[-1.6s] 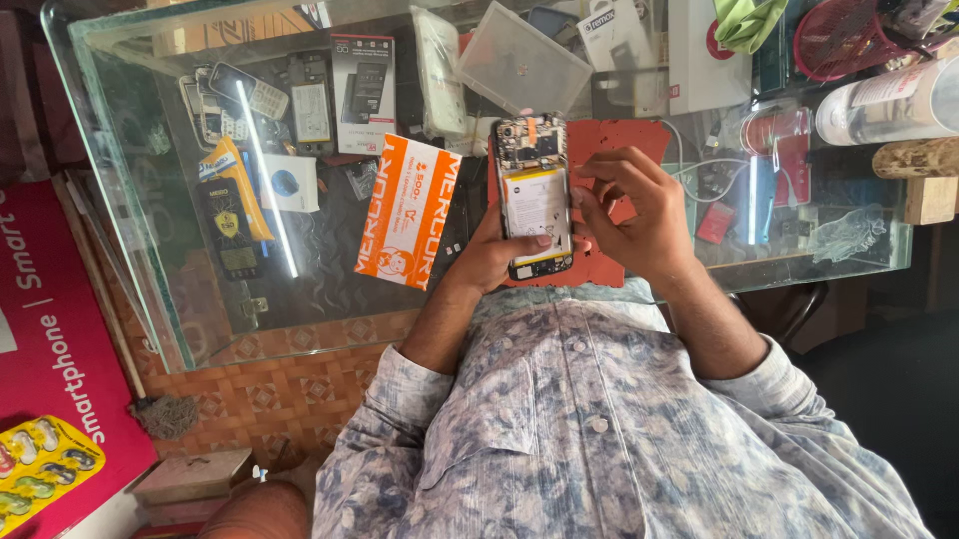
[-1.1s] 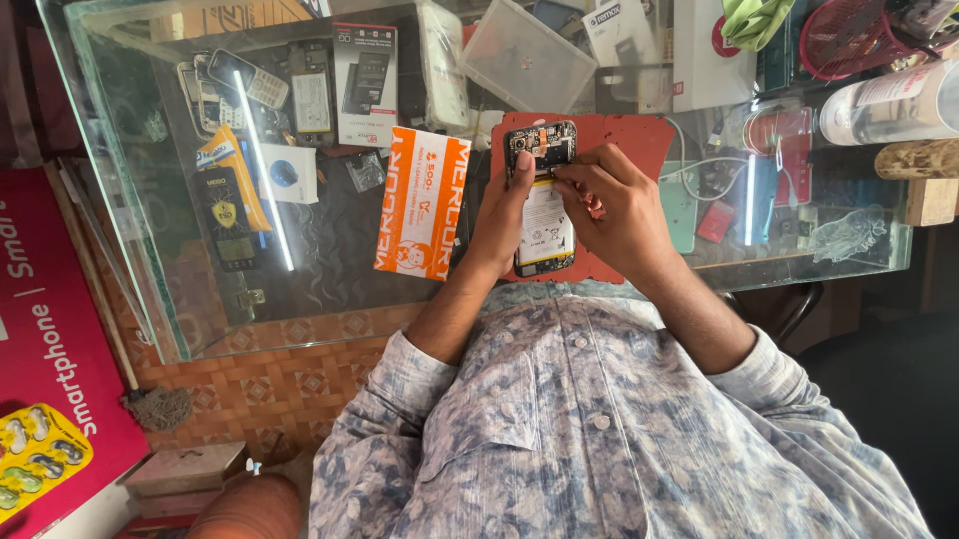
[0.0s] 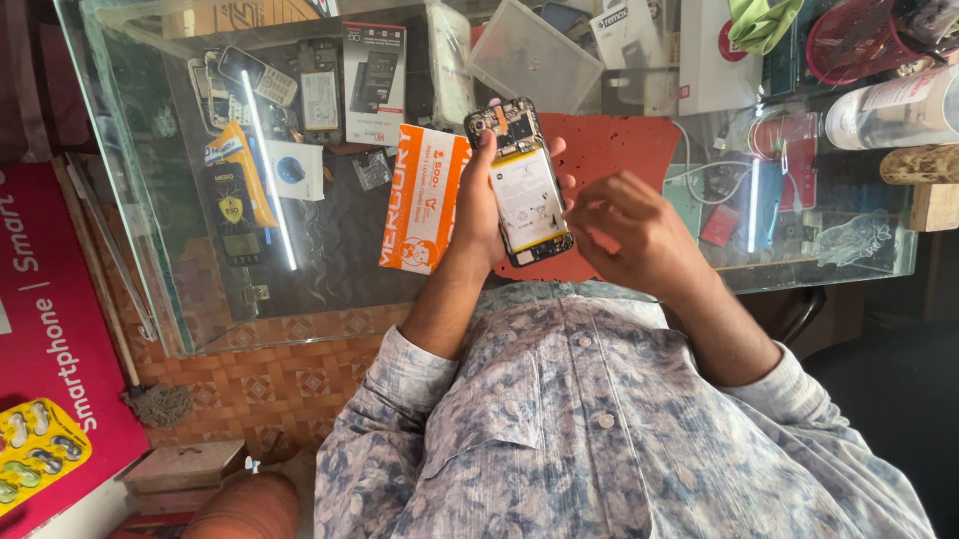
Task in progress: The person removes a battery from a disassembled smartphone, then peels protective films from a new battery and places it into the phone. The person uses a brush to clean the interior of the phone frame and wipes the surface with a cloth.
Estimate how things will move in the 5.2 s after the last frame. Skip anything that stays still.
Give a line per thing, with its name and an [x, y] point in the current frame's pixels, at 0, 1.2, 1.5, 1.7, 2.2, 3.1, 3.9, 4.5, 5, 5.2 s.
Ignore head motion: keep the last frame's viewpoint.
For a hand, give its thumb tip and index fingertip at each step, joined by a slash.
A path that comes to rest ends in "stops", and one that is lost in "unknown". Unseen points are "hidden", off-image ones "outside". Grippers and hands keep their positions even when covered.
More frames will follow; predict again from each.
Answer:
opened smartphone frame: [518, 181] [512, 168] [478, 166] [398, 188] [261, 218] [557, 199] [560, 202] [527, 170] [526, 163] [537, 165]
white battery with yellow edges: [527, 199] [525, 190] [544, 201] [523, 186] [409, 211] [408, 202] stops
orange and white Mercury packet: [421, 201] [421, 201] [420, 195] [442, 209] [410, 210] stops
left hand: [480, 131]/[539, 124] [485, 131]/[517, 121] [450, 137]/[479, 122] [349, 162]/[401, 141] [186, 219]/[231, 175] [537, 156]/[578, 148] [552, 164]/[588, 175] [477, 120]/[543, 96] [480, 110]/[542, 87] [500, 113]/[550, 89]
right hand: [579, 231]/[574, 222] [564, 220]/[567, 175] [555, 201]/[551, 194] [534, 194]/[538, 154] [443, 233]/[430, 179] [568, 178]/[600, 148] [576, 179]/[588, 140] [620, 205]/[620, 184] [589, 243]/[583, 224] [590, 248]/[583, 229]

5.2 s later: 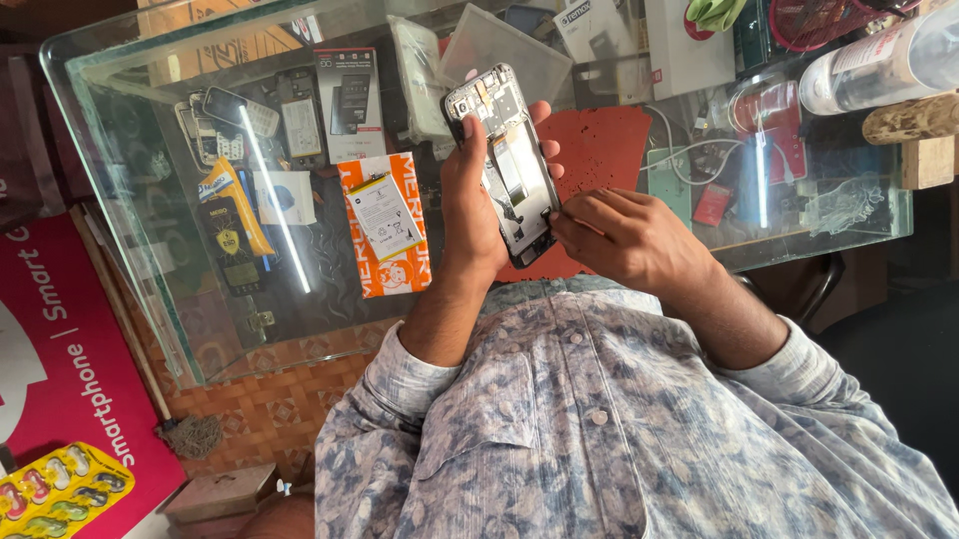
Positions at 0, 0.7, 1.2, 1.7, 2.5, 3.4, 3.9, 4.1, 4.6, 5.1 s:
opened smartphone frame: [505, 166] [517, 174] [515, 164] [510, 165] [527, 142] [537, 149] [655, 68] [649, 72] stops
phone display panel with flex cable: hidden hidden hidden hidden hidden [505, 179] [490, 157] [496, 155] [478, 157] [484, 158]
left hand: [461, 120]/[511, 91] [442, 122]/[527, 101] [426, 148]/[498, 96] [423, 152]/[500, 97] [544, 189]/[522, 98] [533, 187]/[516, 143] [507, 158]/[503, 118] [491, 147]/[525, 122] [449, 171]/[512, 132] [461, 171]/[515, 131]
right hand: [567, 243]/[557, 224] [574, 206]/[575, 189] [549, 246]/[545, 180] [548, 234]/[542, 177] [569, 214]/[558, 173] [579, 194]/[612, 131] [660, 130]/[696, 102] [643, 138]/[671, 114] [576, 193]/[576, 180] [566, 203]/[563, 191]

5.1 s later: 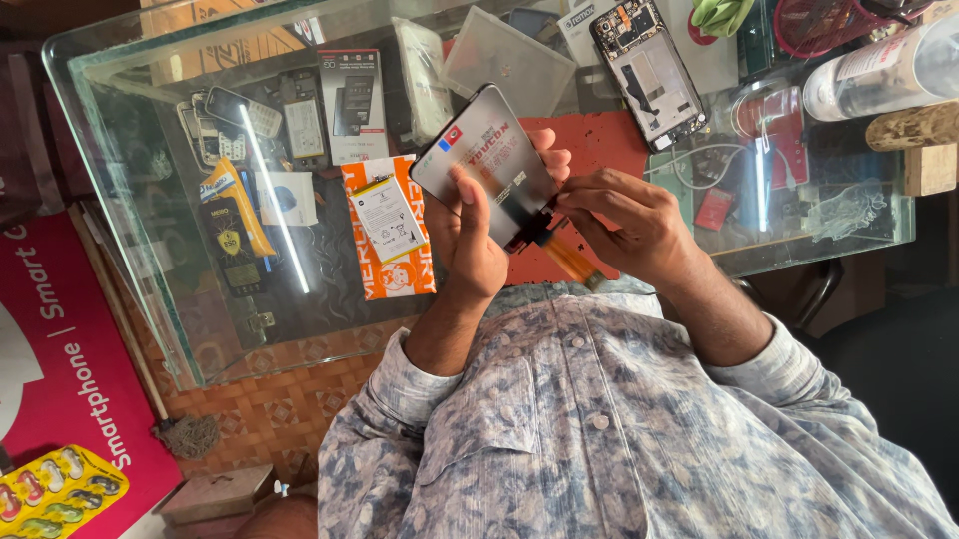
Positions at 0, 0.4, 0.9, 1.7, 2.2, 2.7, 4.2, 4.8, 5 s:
phone display panel with flex cable: [485, 165] [502, 162] [487, 154] [483, 156] [490, 154] [501, 148] [580, 244] [576, 268] [566, 264]
red protective film strip: [533, 225] [544, 223] [537, 217] [537, 215] [540, 216] [544, 209] [658, 147] stops
blue protective film piece: [542, 237] [560, 234] [557, 226] [567, 233] [574, 239] [573, 223] [643, 131] [560, 157] [560, 147]
left hand: [463, 179]/[516, 138] [485, 175]/[535, 141] [465, 165]/[521, 133] [459, 170]/[513, 127] [472, 167]/[520, 132] [485, 167]/[522, 123] [565, 260]/[504, 182] [570, 206]/[565, 127] [553, 157]/[569, 135]
right hand: [567, 210]/[564, 197] [573, 204]/[572, 184] [564, 202]/[569, 179] [562, 201]/[567, 182] [567, 200]/[568, 189] [566, 193]/[573, 175] [609, 176]/[598, 178] [575, 181]/[565, 212] [567, 185]/[565, 216]

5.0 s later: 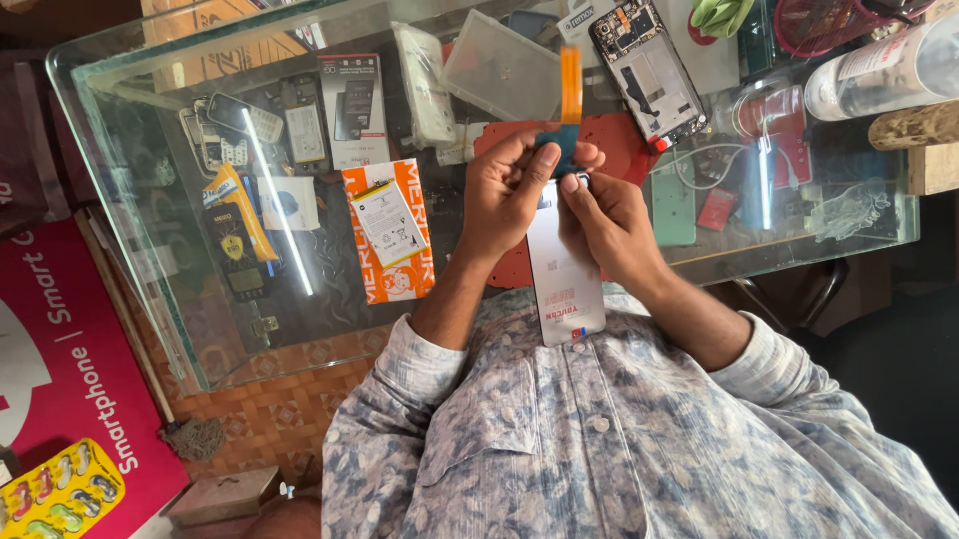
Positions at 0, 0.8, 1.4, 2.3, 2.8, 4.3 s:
blue protective film piece: [560, 142] [566, 149] [553, 146] [535, 141] [551, 156] [558, 148]
left hand: [553, 152]/[569, 130] [553, 163]/[567, 144] [552, 146]/[563, 154] [558, 165]/[561, 150] [571, 179]/[573, 163] [563, 162]/[559, 135]
right hand: [567, 181]/[566, 212] [575, 155]/[583, 132] [571, 156]/[581, 145] [582, 179]/[594, 170] [589, 180]/[596, 172] [579, 150]/[589, 130]

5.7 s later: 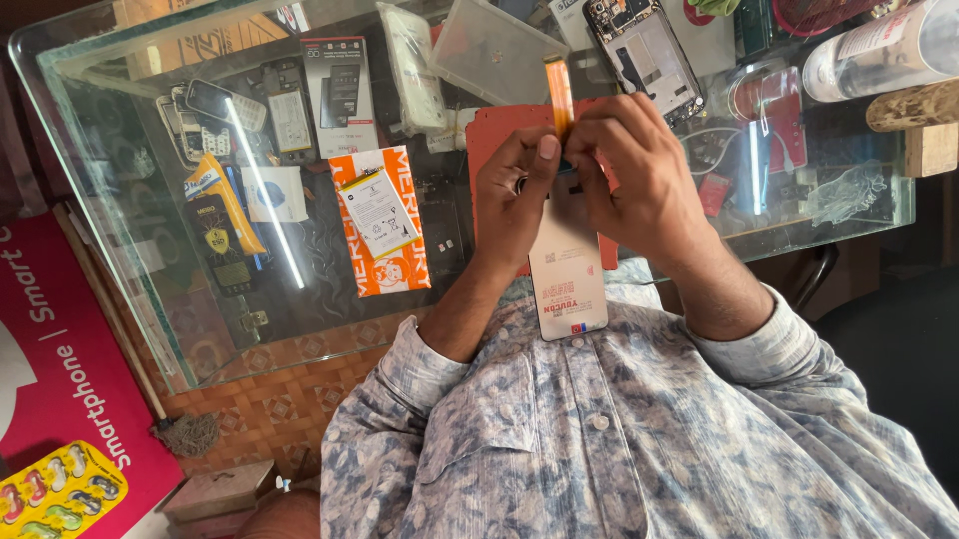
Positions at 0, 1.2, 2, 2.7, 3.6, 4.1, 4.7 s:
blue protective film piece: [566, 159] [554, 189] [702, 71] [751, 30] stops
left hand: [550, 148]/[563, 139] [553, 148]/[564, 142] [545, 142]/[559, 141] [503, 139]/[570, 124] [565, 167]/[581, 138] [574, 170]/[583, 145] [578, 176]/[583, 146]
right hand: [584, 156]/[580, 145] [575, 206]/[576, 194] [708, 84]/[724, 74] [580, 179]/[582, 146] [586, 211]/[591, 199] [602, 242]/[575, 205] [603, 283]/[572, 236]

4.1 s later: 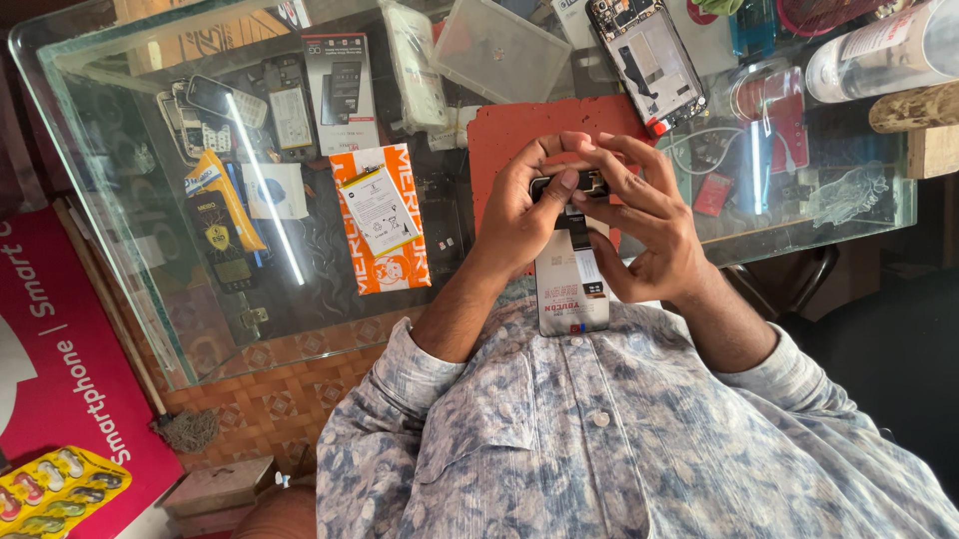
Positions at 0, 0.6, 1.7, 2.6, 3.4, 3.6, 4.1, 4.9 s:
phone display panel with flex cable: [571, 253] [574, 254] [602, 246] [617, 225] [574, 241] [495, 213] [373, 218] [371, 220]
left hand: [576, 168]/[585, 143] [580, 174]/[585, 144] [598, 242]/[603, 176] [592, 260]/[611, 194] [570, 223]/[569, 178] [492, 188]/[470, 152] [365, 202]/[320, 185] [541, 202]/[520, 159]
right hand: [603, 241]/[577, 204] [604, 282]/[573, 234] [596, 220]/[600, 195] [591, 244]/[631, 216] [600, 210]/[589, 170] [613, 180]/[596, 150] [631, 179]/[656, 167] [641, 115]/[692, 54]

